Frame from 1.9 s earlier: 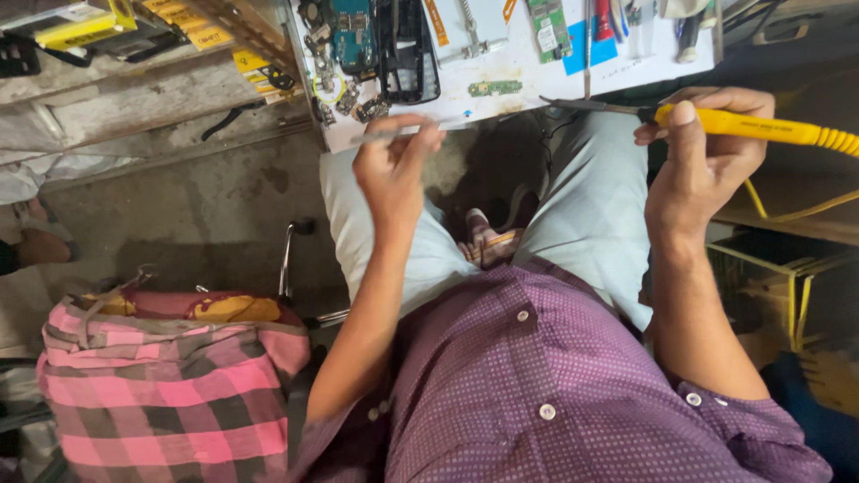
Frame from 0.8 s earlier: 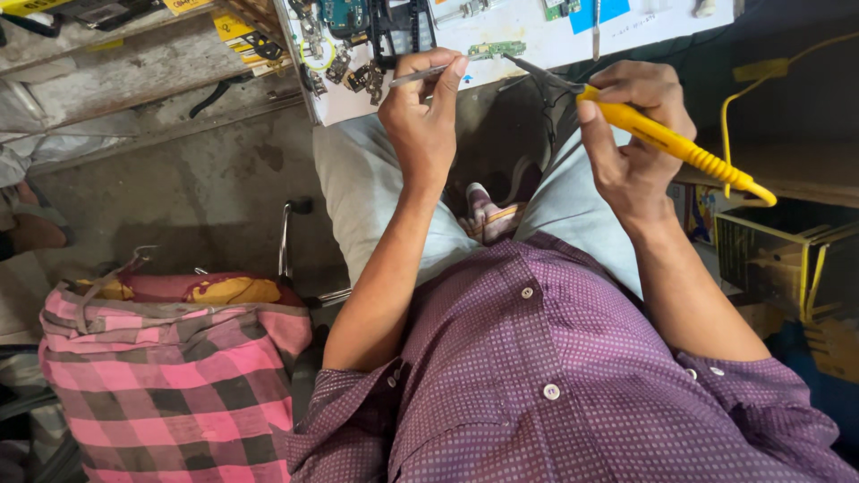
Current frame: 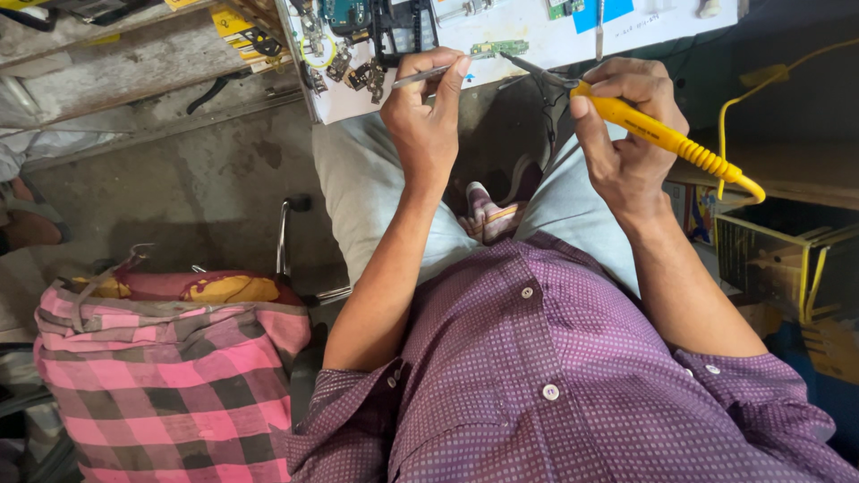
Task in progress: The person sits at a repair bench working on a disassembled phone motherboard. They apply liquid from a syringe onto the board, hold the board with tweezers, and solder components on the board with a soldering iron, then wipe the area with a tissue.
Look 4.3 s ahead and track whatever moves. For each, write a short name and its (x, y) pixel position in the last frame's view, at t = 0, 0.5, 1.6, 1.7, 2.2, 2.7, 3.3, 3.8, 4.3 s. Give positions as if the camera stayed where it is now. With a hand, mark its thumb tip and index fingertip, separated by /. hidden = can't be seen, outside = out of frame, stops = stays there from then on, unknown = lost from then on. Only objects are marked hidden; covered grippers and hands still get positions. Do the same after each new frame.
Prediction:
yellow soldering iron: (634, 121) (634, 123) (642, 55) stops
right hand: (573, 98)/(601, 90) (577, 99)/(604, 93) (582, 53)/(599, 48) stops

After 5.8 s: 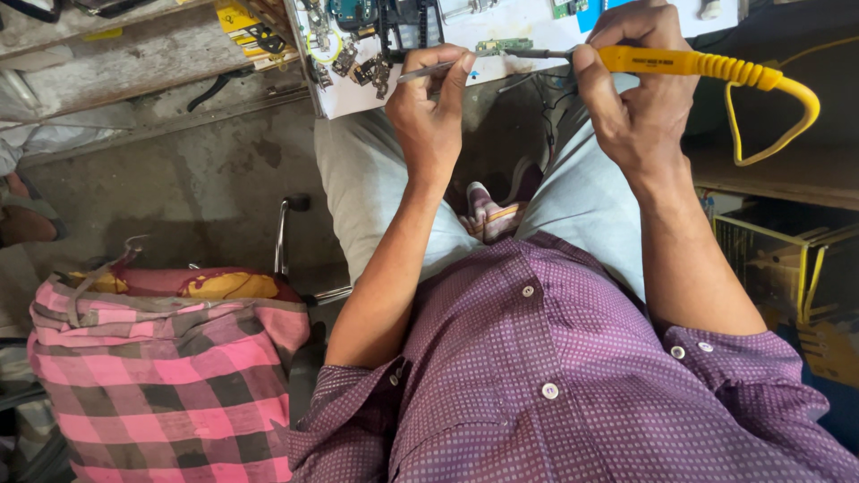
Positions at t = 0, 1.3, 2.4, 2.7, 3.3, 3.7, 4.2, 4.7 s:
yellow soldering iron: (644, 60) (642, 62) (639, 60) (639, 60) (761, 42) (768, 60) (783, 61) (789, 69)
metal tweezers: (443, 66) (442, 68) (442, 67) (442, 67) (442, 67) (432, 68) (406, 70) (442, 130)
left hand: (466, 58)/(457, 57) (466, 60)/(456, 58) (466, 60)/(455, 58) (467, 60)/(456, 57) (466, 63)/(453, 58) (461, 66)/(446, 56) (416, 57)/(427, 55) (433, 102)/(447, 79)
right hand: (587, 52)/(608, 47) (584, 53)/(603, 49) (580, 51)/(599, 48) (579, 52)/(600, 46) (741, 20)/(752, 26) (749, 40)/(758, 47) (771, 39)/(782, 47) (773, 48)/(781, 56)

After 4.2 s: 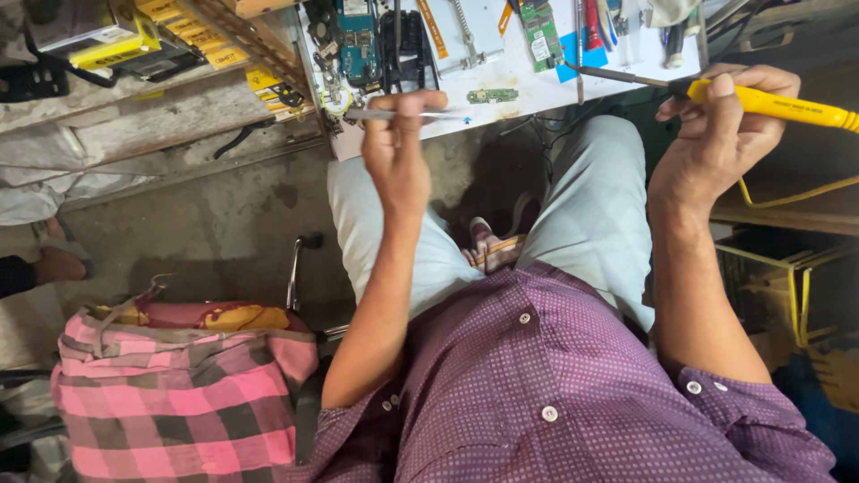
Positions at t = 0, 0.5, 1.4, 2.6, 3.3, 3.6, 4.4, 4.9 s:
yellow soldering iron: (738, 98) (747, 105) (737, 110) (740, 121) (651, 99) (627, 98) (618, 98) (617, 96)
metal tweezers: (405, 115) (441, 166) (450, 231) hidden hidden hidden hidden hidden
blue solder wire spool: hidden hidden hidden outside (489, 1) stops
left hand: (413, 104)/(423, 102) (431, 142)/(445, 122) (435, 206)/(452, 193) outside (484, 34)/outside (472, 27)/outside (475, 29)/outside (474, 26)/outside
right hand: (724, 80)/(736, 87) (730, 87)/(739, 94) (725, 93)/(735, 99) (720, 105)/(731, 108) (621, 93)/(644, 75) (597, 91)/(618, 75) (591, 90)/(610, 81) (590, 89)/(608, 79)

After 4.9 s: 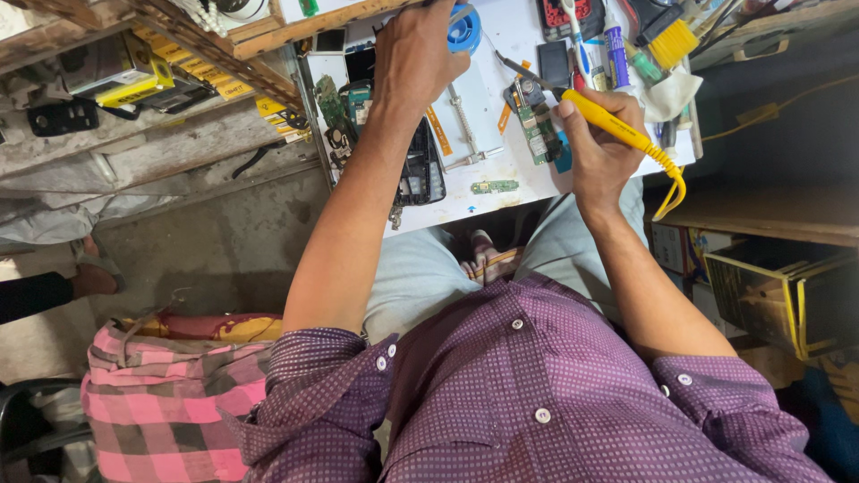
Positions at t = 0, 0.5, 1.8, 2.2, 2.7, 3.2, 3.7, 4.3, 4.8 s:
yellow soldering iron: (595, 113) (594, 111) (678, 135) (699, 161) (705, 170) (724, 177) (659, 236) (626, 242) (616, 240)
metal tweezers: hidden hidden (426, 47) (406, 216) (431, 218) (437, 206) (438, 213) (443, 213) (446, 215)
left hand: (458, 51)/outside (458, 49)/(453, 1) (436, 63)/(432, 46) (404, 195)/(414, 197) (406, 211)/(404, 202) (435, 213)/(420, 205) (449, 212)/(437, 211) (452, 213)/(438, 214) (455, 215)/(440, 215)
right hand: (568, 107)/(585, 97) (567, 107)/(586, 95) (654, 124)/(680, 116) (678, 151)/(705, 144) (682, 158)/(711, 151) (697, 173)/(714, 161) (609, 225)/(630, 215) (572, 225)/(590, 214) (561, 222)/(577, 211)

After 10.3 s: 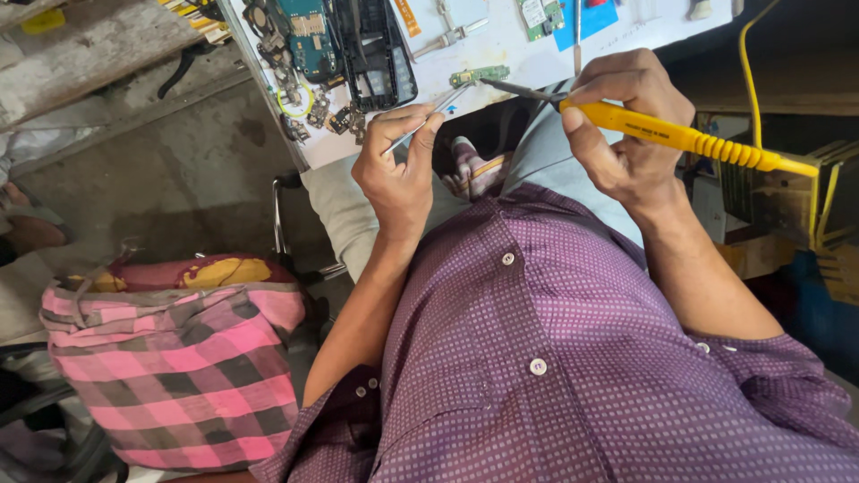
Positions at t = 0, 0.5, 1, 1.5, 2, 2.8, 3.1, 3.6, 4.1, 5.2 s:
yellow soldering iron: (636, 125) (636, 120) (629, 119) (628, 120) (627, 118) (626, 118) (626, 118) (687, 105) (683, 111) (657, 125)
right hand: (564, 108)/(583, 95) (566, 106)/(582, 92) (564, 106)/(581, 92) (562, 106)/(580, 92) (564, 104)/(582, 90) (558, 105)/(579, 91) (558, 106)/(577, 94) (620, 91)/(644, 79) (611, 99)/(628, 91) (588, 107)/(608, 93)

